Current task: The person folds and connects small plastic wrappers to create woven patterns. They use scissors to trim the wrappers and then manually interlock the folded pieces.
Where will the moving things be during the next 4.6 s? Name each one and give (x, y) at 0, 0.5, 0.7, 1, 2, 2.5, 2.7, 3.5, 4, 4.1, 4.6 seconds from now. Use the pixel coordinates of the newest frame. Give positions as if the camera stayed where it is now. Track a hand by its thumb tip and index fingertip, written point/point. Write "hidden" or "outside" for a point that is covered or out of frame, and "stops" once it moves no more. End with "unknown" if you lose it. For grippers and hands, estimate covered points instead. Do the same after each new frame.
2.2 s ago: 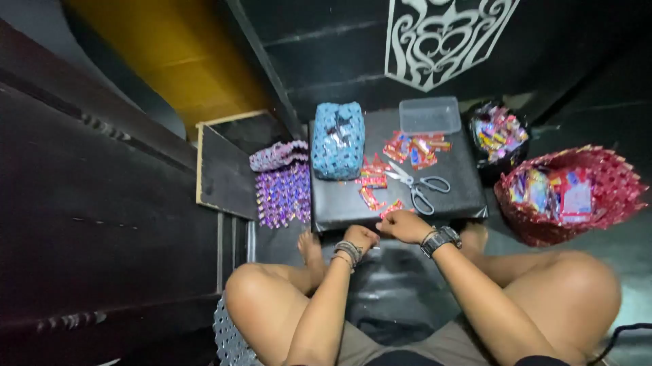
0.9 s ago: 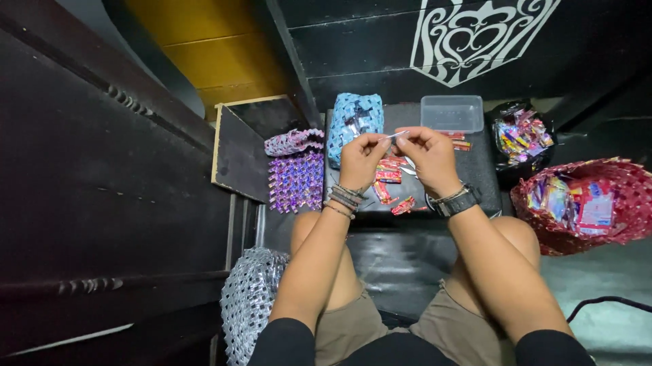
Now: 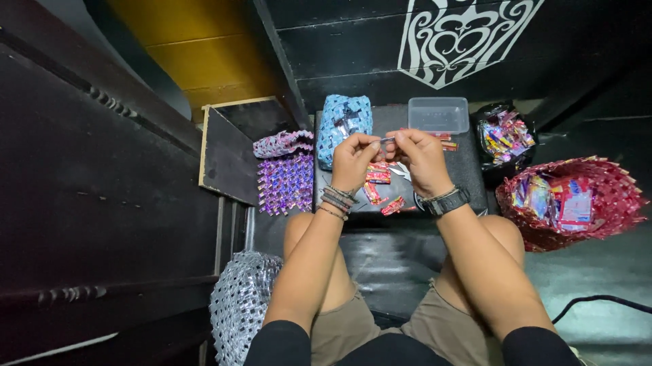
left hand: (377, 141)/(378, 137) (378, 143)/(376, 138) (379, 143)/(378, 138) (381, 144)/(379, 134) (379, 146)/(380, 141) (382, 148)/(385, 142) (380, 147)/(386, 144) (385, 152)/(386, 152) (384, 148)/(381, 136) (383, 146)/(383, 141) (376, 144)/(379, 138)
right hand: (397, 133)/(389, 134) (391, 143)/(394, 128) (388, 145)/(389, 132) (386, 144)/(389, 131) (395, 143)/(392, 138) (400, 145)/(396, 137) (401, 145)/(397, 139) (396, 151)/(395, 149) (394, 145)/(396, 141) (395, 143)/(397, 137) (402, 133)/(394, 136)

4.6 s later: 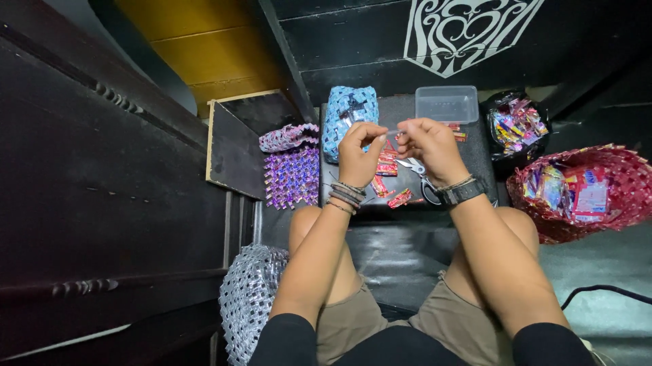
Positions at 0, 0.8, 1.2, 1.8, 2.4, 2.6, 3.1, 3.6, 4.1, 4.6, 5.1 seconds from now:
narrow red and silver wrapper strip: (393, 133) (393, 131) (391, 128) (398, 133) (401, 137) (402, 137) (399, 138) (402, 135) (390, 128) (445, 119) (439, 125)
left hand: (382, 136)/(385, 129) (385, 134)/(384, 126) (391, 133)/(385, 129) (393, 136)/(387, 114) (398, 144)/(399, 136) (398, 143)/(403, 138) (392, 139)/(395, 142) (397, 138)/(398, 132) (383, 132)/(385, 129) (338, 135)/(337, 140) (347, 124)/(347, 121)
right hand: (408, 124)/(400, 127) (400, 133)/(396, 122) (398, 135)/(402, 110) (404, 146)/(407, 100) (403, 142)/(403, 130) (405, 141)/(405, 131) (405, 142)/(404, 140) (404, 136)/(410, 128) (406, 127)/(403, 124) (454, 108)/(448, 109) (446, 116)/(441, 115)

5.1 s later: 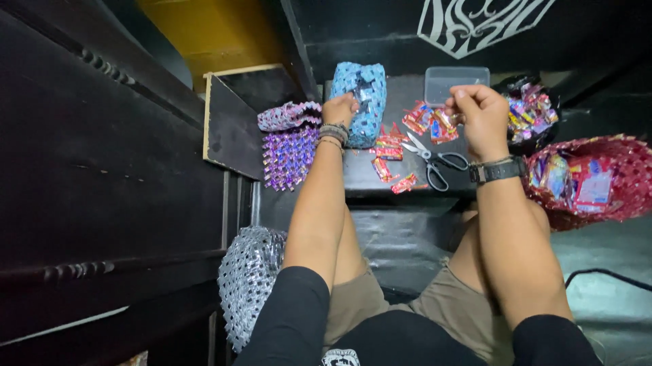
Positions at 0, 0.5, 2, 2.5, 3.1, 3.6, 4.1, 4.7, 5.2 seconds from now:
narrow red and silver wrapper strip: (451, 101) (404, 133) hidden hidden hidden hidden hidden hidden hidden
red wrapper with yellow and white patch: hidden hidden hidden hidden hidden (437, 114) (431, 114) (395, 113) (392, 128)
left hand: (351, 98)/(351, 96) (340, 79)/(342, 76) (349, 84)/(354, 82) (351, 83)/(355, 84) (354, 86)/(358, 84) (357, 85)/(361, 85) (361, 85)/(365, 86) (393, 114)/(393, 115) (393, 128)/(383, 140)
right hand: (459, 91)/(454, 90) (400, 132)/(404, 131) (423, 139)/(423, 135) (419, 139)/(423, 133) (424, 138)/(431, 136) (423, 132)/(428, 132) (421, 124)/(427, 125) (413, 120)/(409, 120) (398, 135)/(405, 126)

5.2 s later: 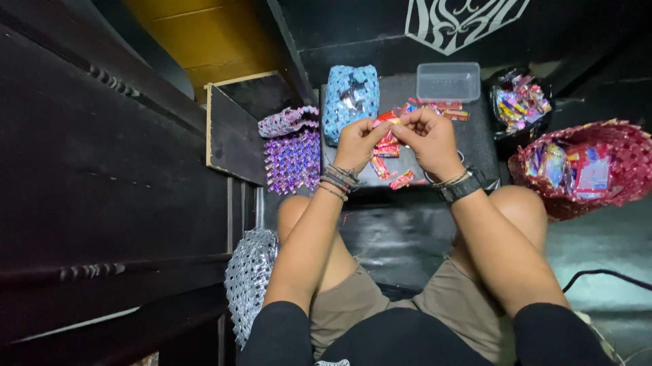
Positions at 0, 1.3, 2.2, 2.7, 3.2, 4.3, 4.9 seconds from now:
black-handled scissors: (416, 147) (416, 147) (425, 150) (430, 115) (431, 139) (426, 140) (423, 139)
left hand: (388, 123)/(380, 136) (395, 107)/(405, 123) (385, 111)/(389, 117) (387, 129)/(389, 131) (381, 134)/(382, 144) (387, 136)/(393, 142) (391, 139)/(393, 146)
right hand: (393, 128)/(399, 119) (398, 146)/(388, 143) (429, 173)/(435, 148) (434, 135)/(431, 115) (437, 157)/(425, 135) (433, 157)/(420, 135) (430, 157)/(423, 138)

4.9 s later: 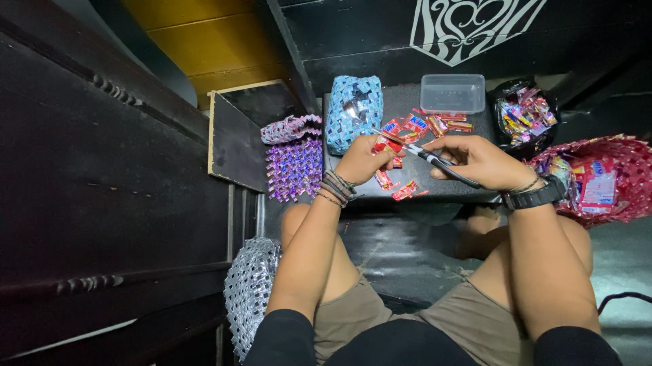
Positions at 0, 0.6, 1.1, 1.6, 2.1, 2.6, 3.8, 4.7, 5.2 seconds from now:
black-handled scissors: (425, 155) (437, 132) (422, 160) (416, 159) (423, 164) stops
red wrapper with yellow and white patch: (386, 144) (387, 137) (383, 131) (383, 115) (399, 120) (426, 111) (400, 123) (366, 119) (372, 121)
left hand: (392, 154)/(393, 161) (391, 150)/(394, 154) (392, 136)/(396, 127) (398, 125)/(396, 102) (399, 136)/(406, 105) (397, 133)/(407, 115) (404, 141)/(407, 136) (363, 128)/(367, 124) (369, 134)/(374, 124)
right hand: (431, 174)/(425, 154) (440, 157)/(440, 134) (422, 177)/(432, 156) (416, 180)/(423, 153) (412, 129)/(410, 119) (438, 114)/(436, 120) (413, 132)/(409, 137) (426, 145)/(429, 139) (434, 174)/(429, 160)

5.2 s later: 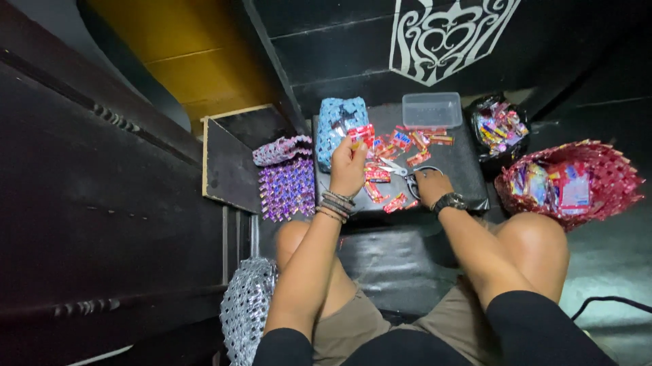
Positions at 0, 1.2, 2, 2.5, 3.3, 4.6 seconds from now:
black-handled scissors: (407, 175) (423, 139) (420, 145) (419, 145) (418, 149) (415, 141)
red wrapper with yellow and white patch: (361, 137) (376, 145) (380, 152) (380, 152) (382, 152) (376, 146)
left hand: (358, 149)/(362, 140) (372, 151)/(366, 161) (377, 155)/(375, 164) (377, 155)/(367, 164) (379, 158)/(368, 166) (371, 154)/(377, 145)
right hand: (422, 186)/(417, 173) (436, 164)/(420, 145) (432, 170)/(416, 149) (433, 170)/(417, 151) (429, 171)/(414, 154) (422, 157)/(423, 142)

